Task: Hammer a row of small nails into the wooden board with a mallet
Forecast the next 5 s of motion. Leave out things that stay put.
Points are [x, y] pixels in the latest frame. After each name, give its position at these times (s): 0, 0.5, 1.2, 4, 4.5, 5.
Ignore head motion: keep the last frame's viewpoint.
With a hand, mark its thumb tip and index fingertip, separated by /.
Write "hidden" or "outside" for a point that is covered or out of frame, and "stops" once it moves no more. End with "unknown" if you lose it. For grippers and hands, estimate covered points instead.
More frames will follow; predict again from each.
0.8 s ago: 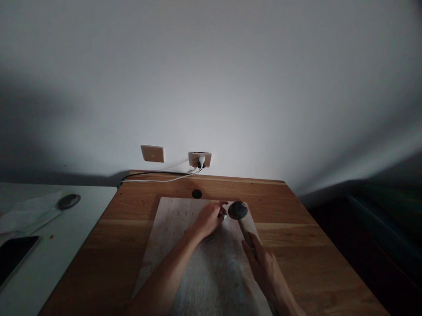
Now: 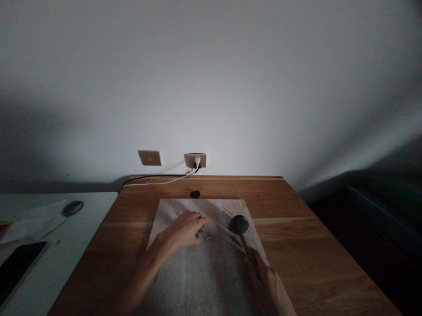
rubber mallet with black head: [241, 231] [239, 230] [231, 217] [229, 227] [228, 227] hidden
left hand: [196, 235]/[203, 231] [209, 213]/[216, 214] [210, 214]/[217, 208] [203, 213]/[208, 216] [203, 212]/[208, 212] [201, 213]/[209, 210]
right hand: [248, 259]/[243, 250] [246, 269]/[241, 255] [236, 240]/[232, 237] [237, 253]/[231, 243] [236, 251]/[231, 243] unknown

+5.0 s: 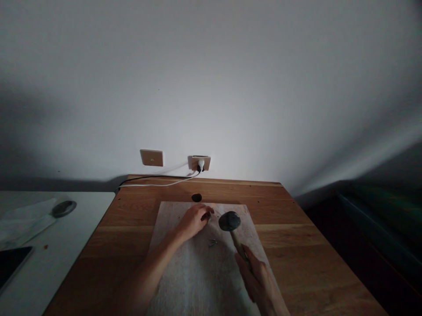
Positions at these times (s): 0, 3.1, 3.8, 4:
rubber mallet with black head: hidden [222, 228] [210, 216] [210, 217]
left hand: [205, 217]/[213, 214] [196, 217]/[205, 214] [194, 218]/[205, 205] [194, 218]/[205, 205]

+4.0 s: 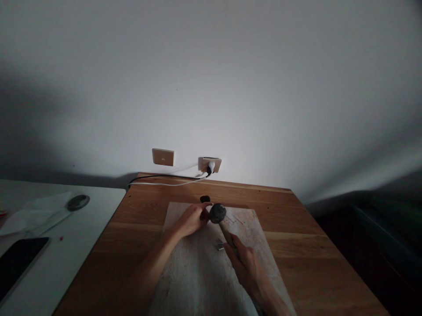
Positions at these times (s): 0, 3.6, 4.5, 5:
rubber mallet with black head: [220, 220] hidden [222, 220] [233, 225]

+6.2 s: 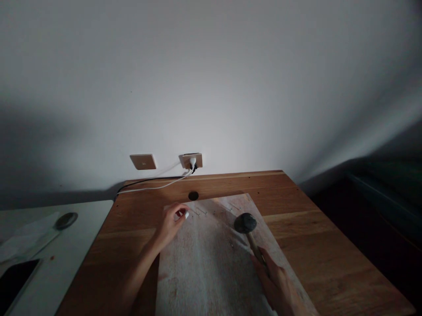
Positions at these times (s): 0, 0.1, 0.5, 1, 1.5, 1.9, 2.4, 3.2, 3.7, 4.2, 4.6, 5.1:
rubber mallet with black head: [247, 230] [247, 230] [248, 230] [248, 230] [248, 230] [248, 230] [247, 230] [219, 222] [198, 216] stops
small metal nail: [187, 212] [188, 212] [193, 213] [192, 213] [192, 212] [192, 212] [195, 215] [192, 214] stops

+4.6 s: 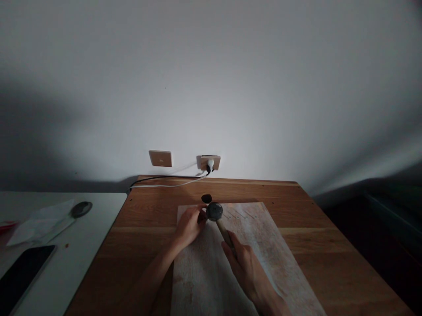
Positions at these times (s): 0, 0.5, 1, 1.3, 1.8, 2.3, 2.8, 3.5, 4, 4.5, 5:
rubber mallet with black head: [217, 219] [216, 219] [260, 233] [263, 238] [264, 239] [264, 239] [264, 240] [264, 240] [264, 239] [263, 239] [208, 222]
small metal nail: hidden hidden hidden hidden hidden [193, 214] [198, 215] [199, 215] [200, 214] [201, 217] [196, 218]
left hand: [200, 221]/[210, 208] [201, 220]/[210, 208] [208, 222]/[214, 214] [238, 246]/[243, 247] [244, 251]/[249, 254] [191, 214]/[197, 213] [196, 215]/[199, 215] [197, 216]/[199, 215] [195, 216]/[199, 215] [195, 218]/[202, 214] [194, 220]/[200, 209]
right hand: [224, 241]/[218, 235] [224, 242]/[218, 236] [268, 261]/[263, 255] [275, 268]/[265, 259] [274, 268]/[265, 259] [275, 267]/[265, 260] [274, 267]/[267, 260] [275, 267]/[265, 260] [274, 268]/[267, 260] [272, 265]/[264, 259] [216, 244]/[211, 242]

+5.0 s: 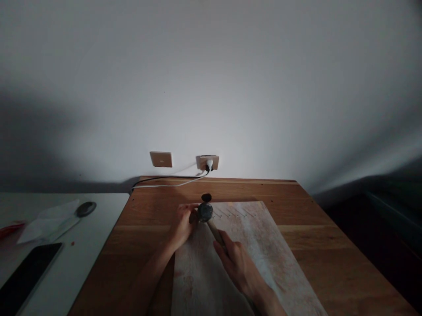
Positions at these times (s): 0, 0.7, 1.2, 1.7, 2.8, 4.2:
rubber mallet with black head: [208, 219] [207, 218] [207, 218] [206, 219] [270, 251] [272, 252]
left hand: [194, 219]/[200, 208] [193, 219]/[200, 207] [194, 219]/[200, 208] [192, 220]/[200, 208] [196, 218]/[198, 216] [182, 228]/[182, 219]
right hand: [215, 241]/[210, 239] [213, 241]/[208, 235] [212, 239]/[209, 238] [212, 241]/[207, 237] [262, 275]/[261, 255] [286, 282]/[282, 265]

